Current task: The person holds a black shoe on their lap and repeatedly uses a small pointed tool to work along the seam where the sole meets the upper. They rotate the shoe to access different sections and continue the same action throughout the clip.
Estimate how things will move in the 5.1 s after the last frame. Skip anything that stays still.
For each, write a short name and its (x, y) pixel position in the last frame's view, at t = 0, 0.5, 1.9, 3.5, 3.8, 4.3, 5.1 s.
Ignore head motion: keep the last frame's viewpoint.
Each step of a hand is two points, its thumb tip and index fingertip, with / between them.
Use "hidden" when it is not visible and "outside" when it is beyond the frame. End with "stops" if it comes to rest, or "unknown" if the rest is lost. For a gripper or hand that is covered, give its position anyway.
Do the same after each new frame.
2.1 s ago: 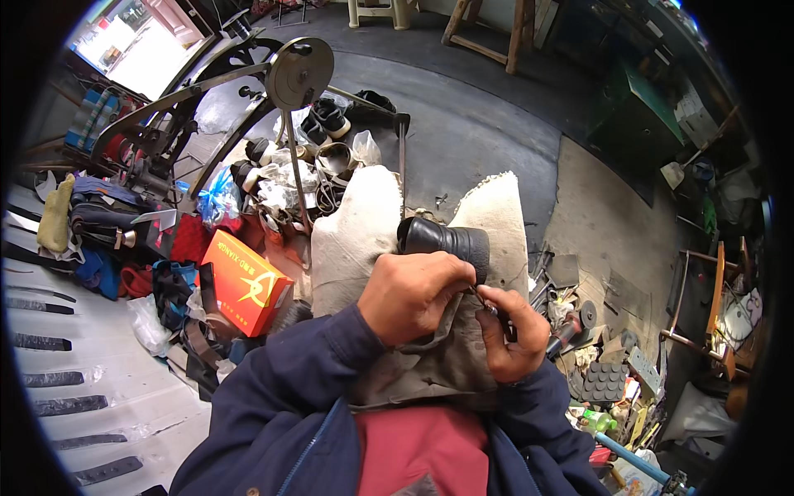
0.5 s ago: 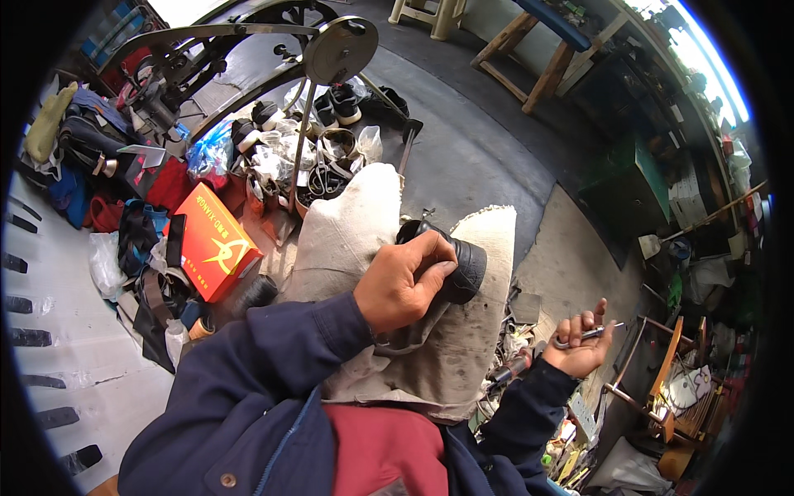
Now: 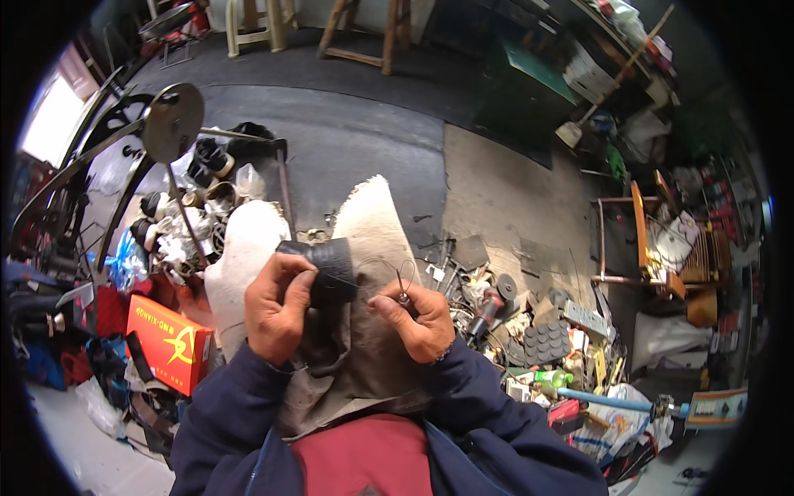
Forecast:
small metal stitching awl: (403, 295) (403, 270) (377, 305) (411, 276) (363, 282) (362, 280) (499, 280)
thin dark sewing thread: (372, 265) (370, 262) (248, 297) hidden (398, 291) (393, 278) hidden
left hand: (309, 274)/(310, 272) (235, 265)/(263, 273) (181, 269)/(192, 292) (334, 289)/(335, 259) (334, 291)/(335, 262) (331, 291)/(336, 265) (344, 293)/(347, 266)
right hand: (376, 303)/(373, 305) (369, 273)/(369, 267) (331, 307)/(368, 311) (415, 286)/(411, 248) (380, 304)/(357, 270) (373, 295)/(352, 269) (505, 263)/(494, 249)

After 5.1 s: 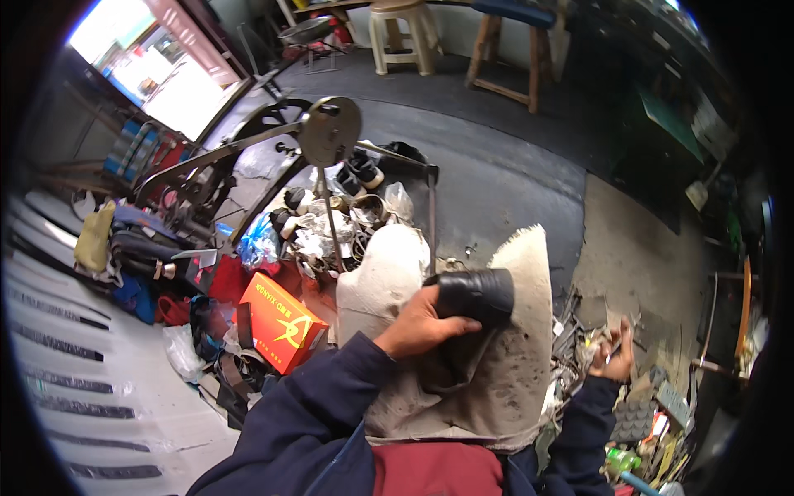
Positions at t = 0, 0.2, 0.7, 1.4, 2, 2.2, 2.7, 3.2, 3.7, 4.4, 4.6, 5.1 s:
black leather shoe: (474, 299) (477, 298) (478, 294) (463, 296) (463, 298) (462, 298) (461, 297) (431, 271) (435, 315) (485, 328) (478, 335) (468, 341)
small metal stitching awl: (612, 347) (602, 356) (601, 363) (599, 375) (610, 373) (614, 374) (627, 391) (603, 346) (522, 329) (528, 337) (523, 343) (515, 342)
left hand: (477, 329)/(486, 305) (486, 332)/(496, 301) (488, 326)/(499, 302) (467, 326)/(474, 309) (467, 329)/(474, 310) (464, 328)/(472, 310) (462, 325)/(471, 307) (401, 275)/(406, 243) (421, 290)/(434, 260) (490, 339)/(500, 313) (478, 348)/(489, 323) (477, 323)/(482, 310)
right hand: (621, 332)/(615, 315) (612, 346)/(601, 336) (627, 363)/(620, 328) (637, 360)/(608, 332) (636, 362)/(621, 337) (644, 366)/(623, 335) (659, 384)/(639, 372) (601, 343)/(598, 329) (501, 345)/(509, 310) (502, 346)/(519, 318) (494, 355)/(510, 329) (490, 353)/(498, 327)

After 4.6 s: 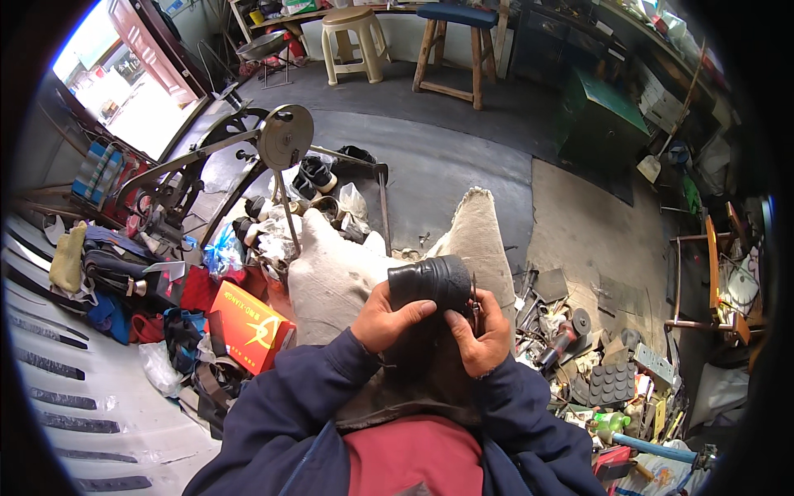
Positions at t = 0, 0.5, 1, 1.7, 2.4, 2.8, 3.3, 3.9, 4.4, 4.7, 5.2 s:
black leather shoe: (429, 298) (420, 303) (419, 290) (415, 284) (412, 279) (412, 273) (428, 274) (428, 283) (433, 295) stops
small metal stitching awl: (474, 301) (466, 301) (485, 292) (439, 291) (443, 271) (441, 262) (446, 250) (461, 252) (480, 265) (489, 268) (496, 269)
left hand: (430, 307)/(438, 284) (424, 281)/(428, 272) (420, 269)/(426, 261) unknown
right hand: (448, 315)/(460, 291) (444, 313)/(448, 289) (486, 305)/(481, 267) (461, 317)/(438, 280) (466, 281)/(435, 267) (462, 265)/(438, 259) (445, 256)/(435, 254) (452, 261)/(452, 258) (470, 277)/(467, 274) (477, 282)/(474, 275) (491, 280)/(487, 272)

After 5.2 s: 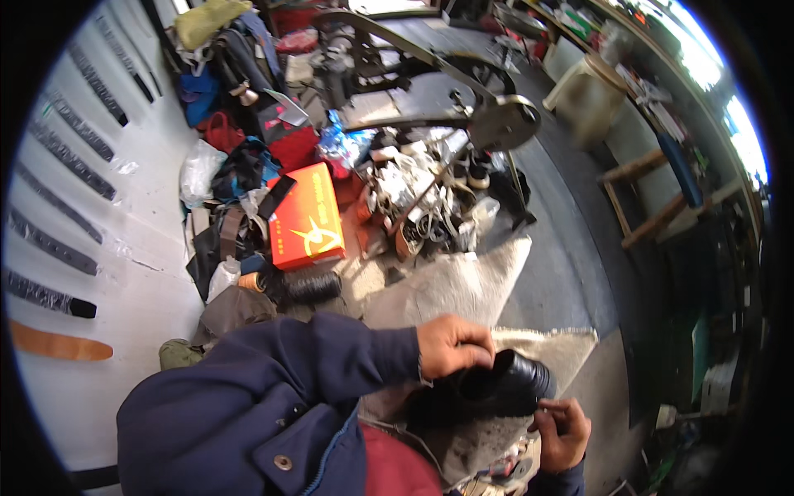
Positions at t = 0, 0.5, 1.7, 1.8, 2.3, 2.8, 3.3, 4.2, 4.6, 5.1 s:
black leather shoe: (496, 387) (510, 384) (507, 382) (507, 380) (503, 377) (503, 370) (501, 370) (496, 363) (505, 364) (532, 371)
small metal stitching awl: (550, 412) (544, 414) (538, 407) (540, 403) (540, 401) (545, 397) (556, 414) (542, 388) (536, 380) (540, 403)
thin dark sewing thread: hidden hidden hidden hidden hidden hidden (550, 391) (430, 322) (414, 291) (524, 404)
left hand: (482, 360)/(488, 362) (470, 409)/(473, 394) (510, 376)/(521, 372) (509, 379)/(520, 372) (492, 373)/(495, 376) (506, 375)/(495, 375) (507, 367)/(507, 367) (402, 304)/(401, 306) (362, 239)/(362, 244) (515, 341)/(537, 339)
right hand: (539, 414)/(543, 407) (537, 415)/(544, 407) (532, 406)/(539, 405) (533, 404)/(539, 403) (533, 397)/(546, 397) (517, 389)/(551, 397) (556, 419)/(558, 401) (506, 374)/(535, 382) (510, 370)/(535, 375) (530, 409)/(568, 391)

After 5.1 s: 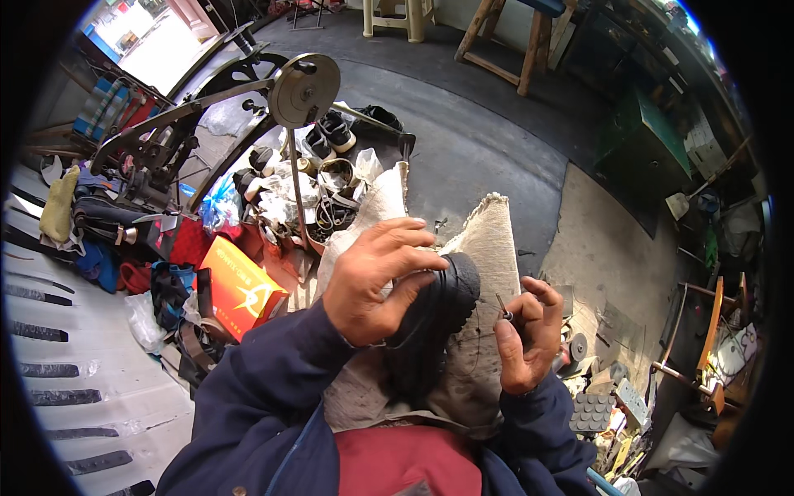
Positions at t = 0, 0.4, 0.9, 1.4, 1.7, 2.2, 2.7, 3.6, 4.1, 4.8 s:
small metal stitching awl: (506, 312) (488, 321) (486, 285) (690, 284) (590, 280) (514, 303) (523, 324) (496, 315) (483, 320) (491, 321)
thin dark sewing thread: (478, 332) (467, 303) (453, 268) (471, 274) (481, 278) (496, 283) (486, 289) (344, 293) (343, 313) (500, 317)
left hand: (422, 278)/(439, 262) (466, 323)/(477, 314) (437, 261)/(434, 259) (443, 256)/(440, 251) (446, 256)/(441, 252) (384, 315)/(386, 288) (327, 254)/(352, 277) (247, 275)/(260, 294) (248, 311)/(260, 328) (420, 340)/(419, 297)
right hand: (500, 325)/(529, 280) (485, 335)/(499, 293) (495, 294)/(497, 287) (715, 285)/(692, 238) (571, 280)/(577, 249) (493, 305)/(486, 318) (569, 312)/(536, 325) (447, 314)/(486, 326) (437, 315)/(473, 328) (456, 313)/(475, 324)

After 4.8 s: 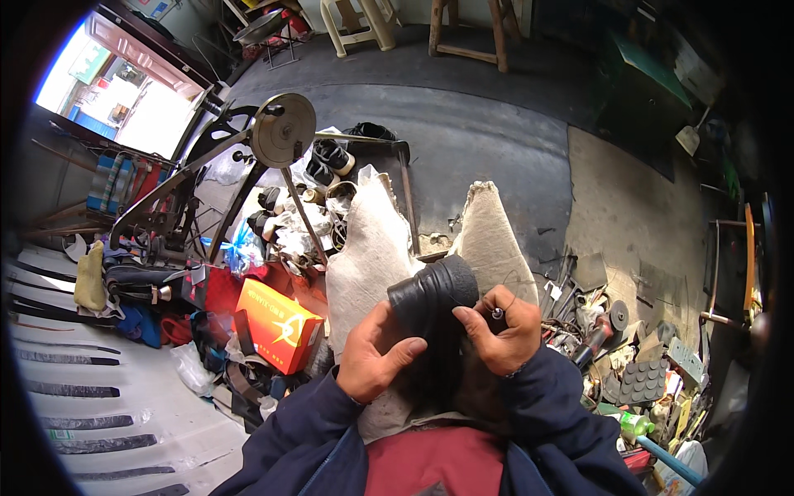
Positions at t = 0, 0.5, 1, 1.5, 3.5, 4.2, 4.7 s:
small metal stitching awl: (498, 311) (605, 278) (464, 315) (467, 310) (471, 310) (470, 312) (478, 315)
thin dark sewing thread: (506, 306) (532, 294) hidden hidden hidden hidden hidden
left hand: (425, 343)/(419, 302) (446, 314)/(452, 293) (446, 316)/(453, 297) (449, 317)/(453, 301) (448, 317)/(456, 300) (448, 315)/(457, 300) (451, 322)/(459, 302)
right hand: (459, 310)/(482, 318) (591, 273)/(588, 272) (489, 339)/(469, 308) (491, 333)/(469, 304) (482, 322)/(466, 297) (481, 324)/(467, 300) (491, 324)/(478, 302)

